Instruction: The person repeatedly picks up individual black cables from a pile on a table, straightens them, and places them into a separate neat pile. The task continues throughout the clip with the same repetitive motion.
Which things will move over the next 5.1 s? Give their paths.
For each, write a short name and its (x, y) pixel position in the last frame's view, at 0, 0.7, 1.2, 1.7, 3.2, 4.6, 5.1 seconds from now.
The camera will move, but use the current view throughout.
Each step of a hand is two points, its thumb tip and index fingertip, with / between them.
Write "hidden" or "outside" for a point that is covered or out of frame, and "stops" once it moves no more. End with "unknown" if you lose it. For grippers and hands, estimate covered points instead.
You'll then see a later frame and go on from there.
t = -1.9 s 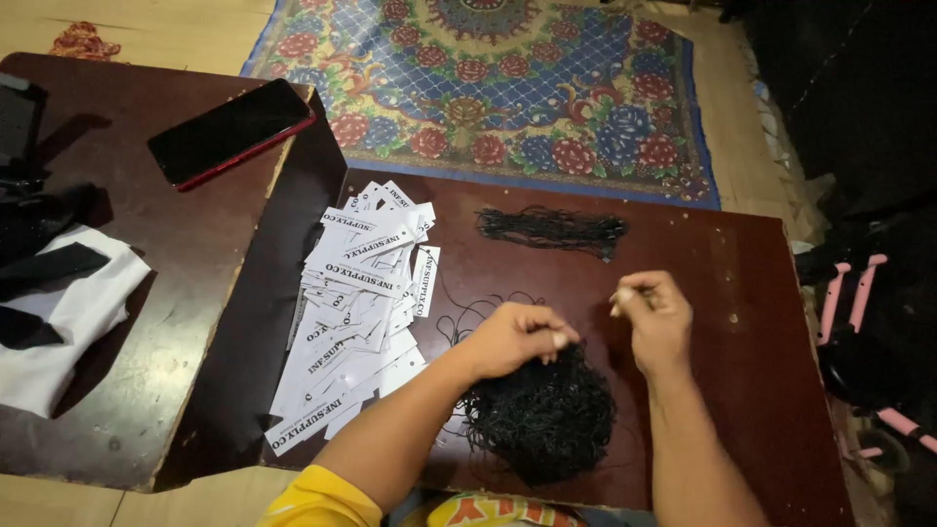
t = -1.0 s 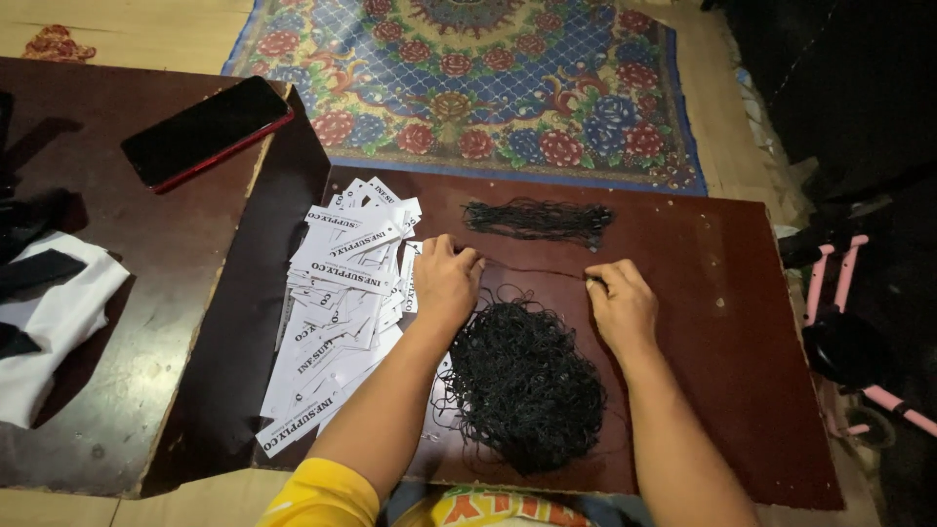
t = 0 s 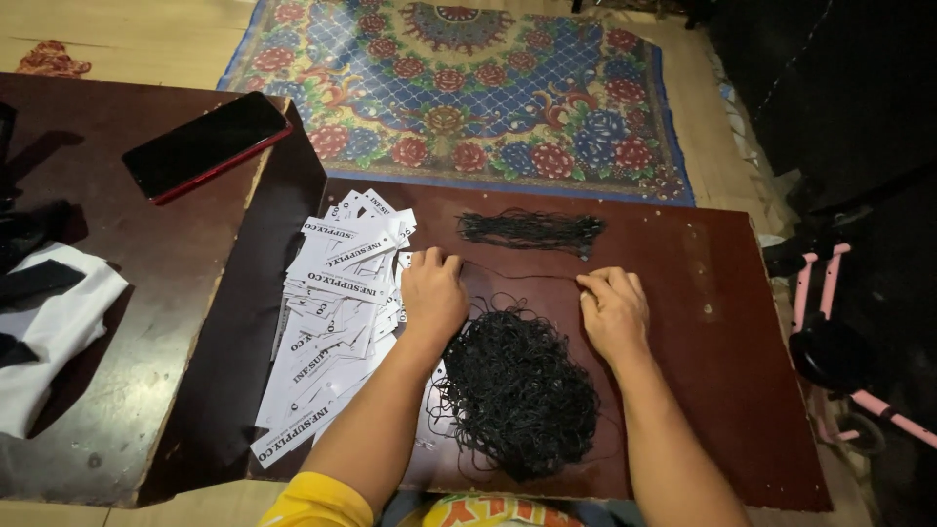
thin black cable: (520, 277) (528, 259) (529, 254) (529, 254) hidden hidden hidden
left hand: (455, 280)/(457, 270) (482, 280)/(467, 251) (493, 280)/(468, 247) (493, 277)/(468, 245) (534, 330)/(535, 299) (537, 320)/(537, 270) (531, 315)/(537, 314)
right hand: (587, 293)/(581, 282) (578, 293)/(590, 269) (573, 292)/(591, 266) (573, 293)/(591, 266) (573, 334)/(571, 338) (568, 300)/(560, 293) (581, 289)/(574, 280)

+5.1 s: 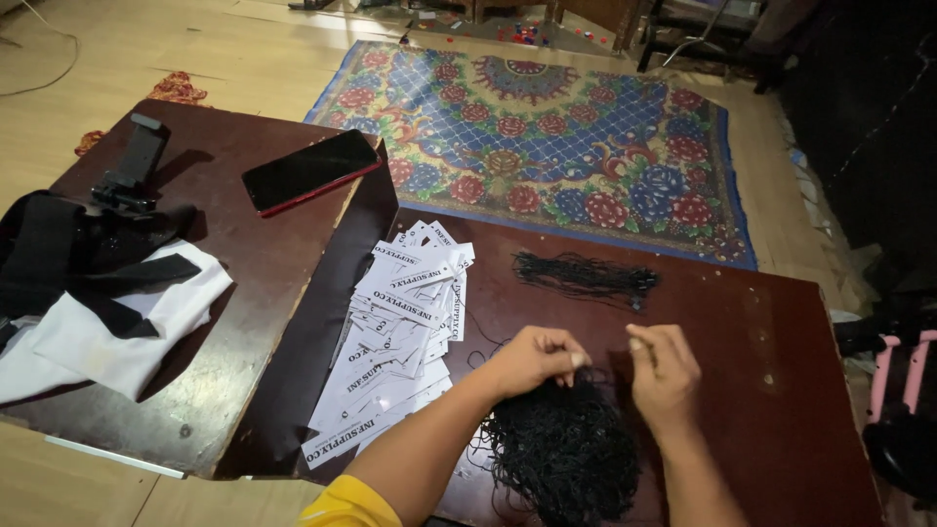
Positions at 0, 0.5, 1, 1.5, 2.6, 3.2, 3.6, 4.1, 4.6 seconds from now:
thin black cable: (603, 356) (580, 322) (581, 322) (576, 321) (578, 315) (584, 302) hidden hidden hidden
left hand: (583, 359)/(588, 358) (529, 311)/(515, 312) (513, 304)/(511, 298) (502, 303)/(505, 305) (519, 322)/(517, 299) (546, 314)/(522, 283) (540, 314)/(516, 276) (590, 372)/(585, 356) (574, 385)/(581, 361)
right hand: (636, 339)/(629, 330) (645, 340)/(644, 333) (657, 341)/(650, 328) (666, 347)/(647, 337) (644, 348)/(641, 330) (631, 343)/(646, 321) (600, 371)/(592, 366) (591, 382)/(592, 376) (603, 363)/(602, 362)

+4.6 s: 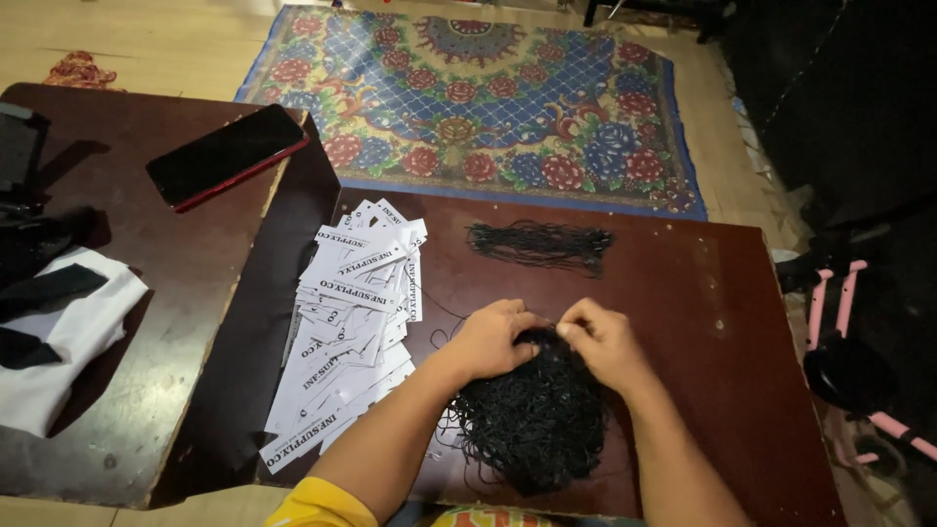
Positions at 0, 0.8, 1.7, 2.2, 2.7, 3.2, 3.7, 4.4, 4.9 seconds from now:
thin black cable: (548, 329) (560, 297) (534, 289) (525, 289) (530, 286) (542, 275) (542, 265) hidden hidden
left hand: (536, 352)/(541, 327) (516, 306)/(517, 312) (461, 282)/(464, 279) (443, 289)/(451, 289) (455, 300)/(469, 281) (485, 288)/(478, 270) (507, 286)/(479, 255) (497, 290)/(482, 251) (537, 344)/(539, 310)
right hand: (562, 327)/(561, 327) (631, 290)/(635, 283) (612, 303)/(605, 292) (610, 309)/(595, 298) (607, 311)/(593, 297) (605, 304)/(607, 288) (589, 300)/(610, 274) (562, 330)/(557, 325) (593, 357)/(597, 353)

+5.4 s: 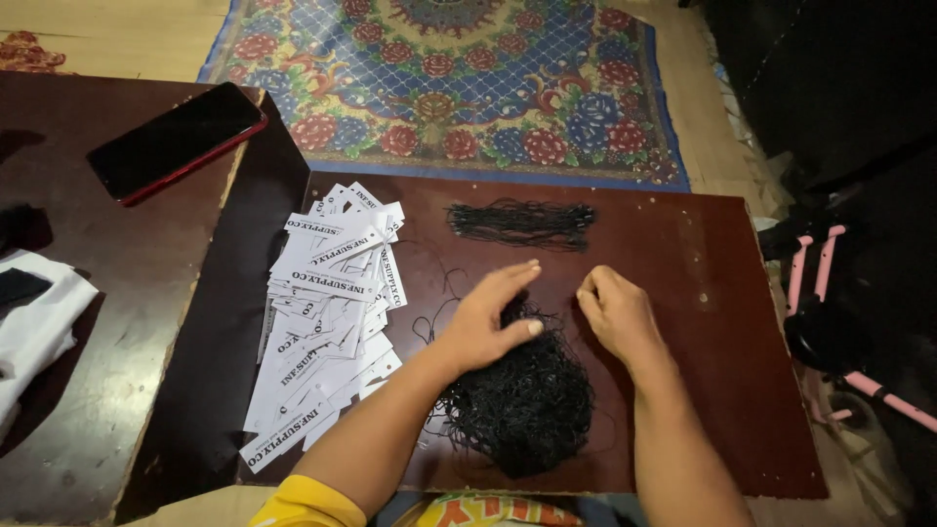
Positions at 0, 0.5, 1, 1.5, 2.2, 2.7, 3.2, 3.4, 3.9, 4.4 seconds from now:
thin black cable: (556, 300) (556, 300) (524, 271) (514, 268) (517, 254) (520, 248) hidden hidden hidden hidden
left hand: (542, 327)/(539, 270) (522, 305)/(535, 305) (465, 269)/(457, 262) (446, 271)/(452, 267) (446, 274)/(451, 245) (476, 268)/(455, 239) (466, 269)/(453, 231) (461, 265)/(460, 228) (514, 324)/(510, 304) (487, 305)/(486, 296)
right hand: (582, 292)/(587, 295) (602, 267)/(605, 263) (590, 274)/(581, 266) (590, 288)/(575, 281) (577, 283)/(583, 264) (570, 283)/(585, 257) (554, 292)/(547, 273) (511, 324)/(498, 309) (546, 297)/(542, 301) (541, 308)/(535, 304)

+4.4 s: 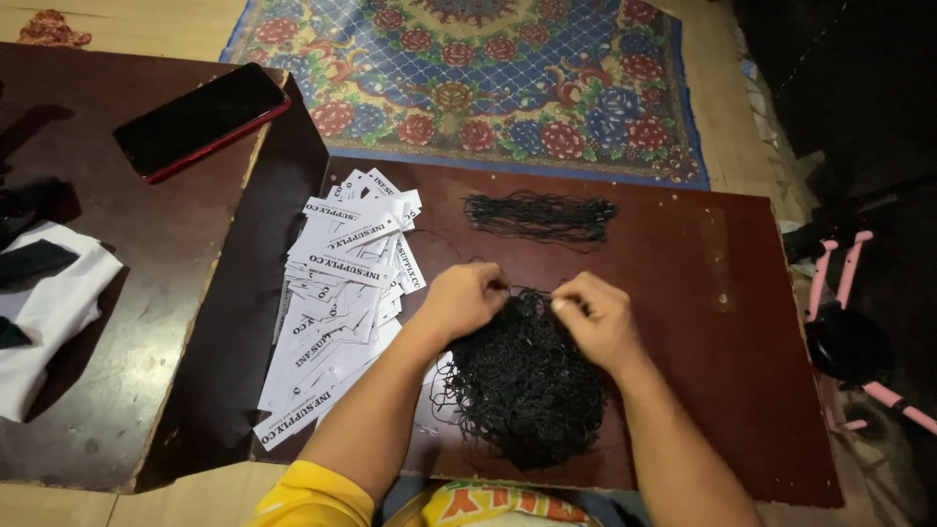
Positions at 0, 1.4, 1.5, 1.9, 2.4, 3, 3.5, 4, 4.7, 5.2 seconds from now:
thin black cable: (530, 293) (539, 302) (540, 301) (554, 292) (569, 288) (540, 265) (528, 259) (532, 259) (542, 257) (540, 256)
left hand: (501, 297)/(500, 288) (544, 304)/(544, 300) (540, 301)/(540, 301) (526, 292)/(520, 268) (524, 281)/(534, 285) (483, 253)/(473, 254) (451, 262)/(448, 260) (463, 271)/(453, 271) (474, 268)/(472, 257) (497, 279)/(483, 245)
right hand: (556, 302)/(551, 298) (552, 306)/(550, 293) (543, 308)/(543, 295) (582, 280)/(585, 275) (617, 270)/(623, 265) (600, 277)/(599, 271) (604, 274)/(605, 270) (605, 276)/(607, 269) (617, 277)/(613, 264) (607, 284)/(598, 273)

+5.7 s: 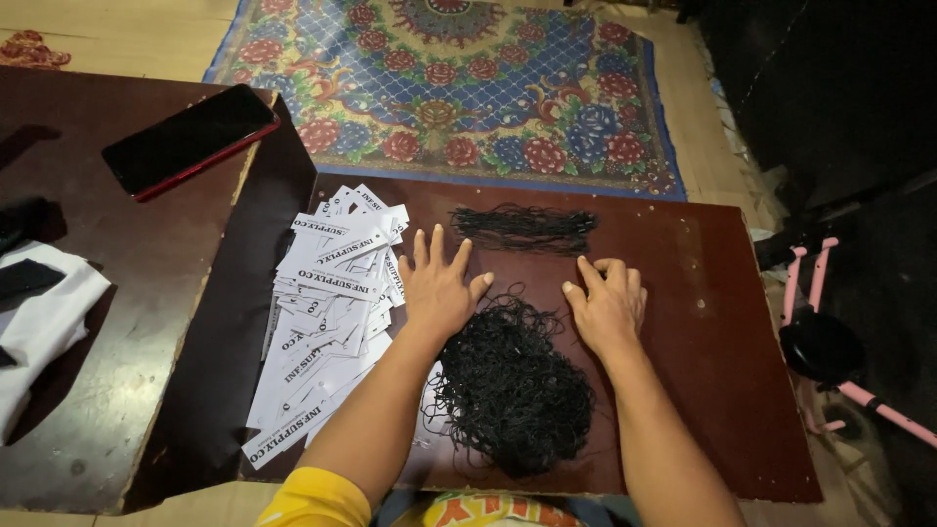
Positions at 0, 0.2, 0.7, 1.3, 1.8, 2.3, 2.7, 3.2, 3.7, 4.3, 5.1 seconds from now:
thin black cable: hidden hidden hidden hidden hidden hidden (526, 314) (531, 316) (533, 331) (532, 312) (528, 320)
left hand: (490, 275)/(464, 244) (491, 277)/(464, 242) (505, 291)/(497, 254) (479, 277)/(492, 265) (458, 281)/(461, 277) (467, 303)/(462, 296) (509, 324)/(503, 308) (519, 341)/(516, 334) (531, 335)/(529, 321) (524, 314)/(520, 314) (527, 322)/(522, 323)
right hand: (568, 287)/(581, 266) (570, 288)/(583, 261) (544, 296)/(546, 267) (514, 357)/(510, 346) (541, 318)/(534, 312) (531, 341)/(526, 318) (545, 320)/(543, 323) (546, 310)/(547, 313) (536, 319)/(538, 316) (543, 308)/(534, 299) (531, 329)/(533, 316)

